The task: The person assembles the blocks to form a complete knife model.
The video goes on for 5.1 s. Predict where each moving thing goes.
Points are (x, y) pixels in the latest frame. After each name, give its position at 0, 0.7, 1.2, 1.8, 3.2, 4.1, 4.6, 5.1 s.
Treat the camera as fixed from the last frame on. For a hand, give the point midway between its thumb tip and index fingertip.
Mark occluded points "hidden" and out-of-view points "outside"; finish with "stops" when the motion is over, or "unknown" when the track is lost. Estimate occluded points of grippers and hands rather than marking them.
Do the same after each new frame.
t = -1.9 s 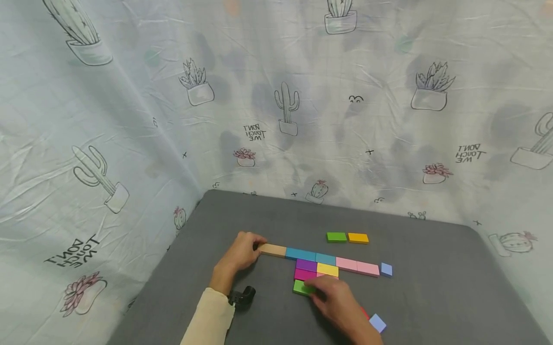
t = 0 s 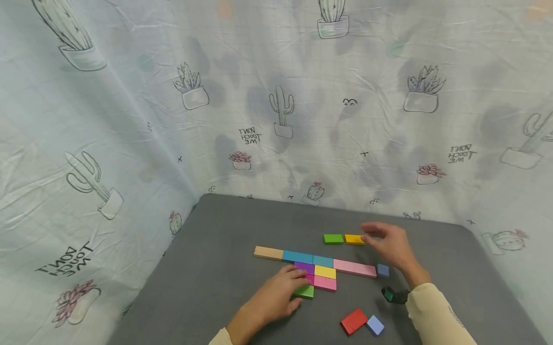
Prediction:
orange-yellow rectangular block: (354, 240) (354, 238) (357, 239) (365, 269) (328, 295) stops
right hand: (361, 234) (360, 238) (363, 240) (371, 273) (331, 301) (330, 303) (329, 303) (342, 294)

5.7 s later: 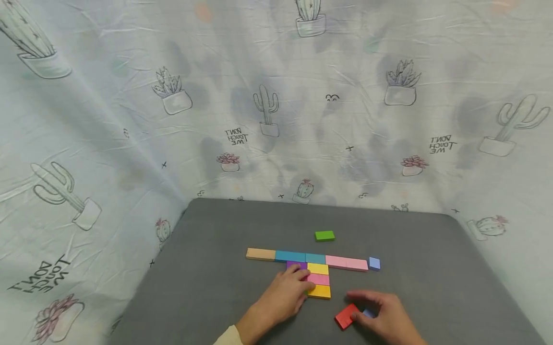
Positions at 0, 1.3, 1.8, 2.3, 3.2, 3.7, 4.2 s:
red rectangular block: (347, 316) (345, 316) (351, 289) (342, 269) stops
right hand: (347, 309) (349, 320) (357, 295) (349, 273) (342, 275) (341, 264) (333, 233)

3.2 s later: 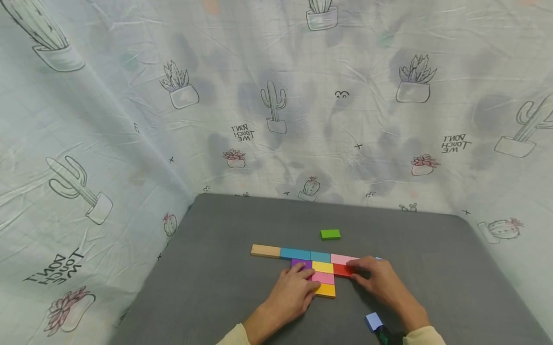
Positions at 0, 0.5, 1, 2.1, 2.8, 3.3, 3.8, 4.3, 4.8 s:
green rectangular block: (330, 234) (330, 234) (330, 234) (333, 244) (344, 251) (355, 279) (347, 281) stops
right hand: (348, 274) (347, 264) (340, 232) (336, 245) (350, 256) (362, 285) (352, 287) stops

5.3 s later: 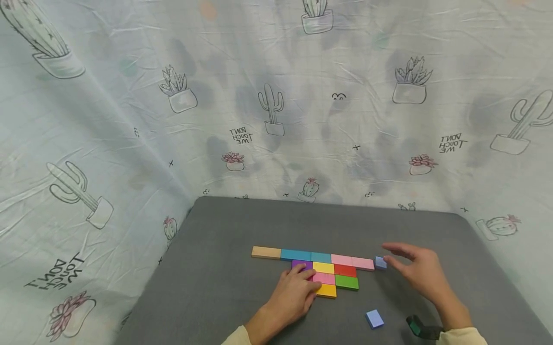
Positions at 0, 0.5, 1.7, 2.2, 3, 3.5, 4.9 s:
small light blue square block: (380, 263) (381, 261) (364, 271) stops
small light blue square block: (374, 318) (374, 318) (374, 318) (374, 318) (374, 318) (374, 318) (343, 291)
right hand: (382, 257) (382, 264) (365, 275) (362, 277) (367, 280) (368, 316) (340, 298)

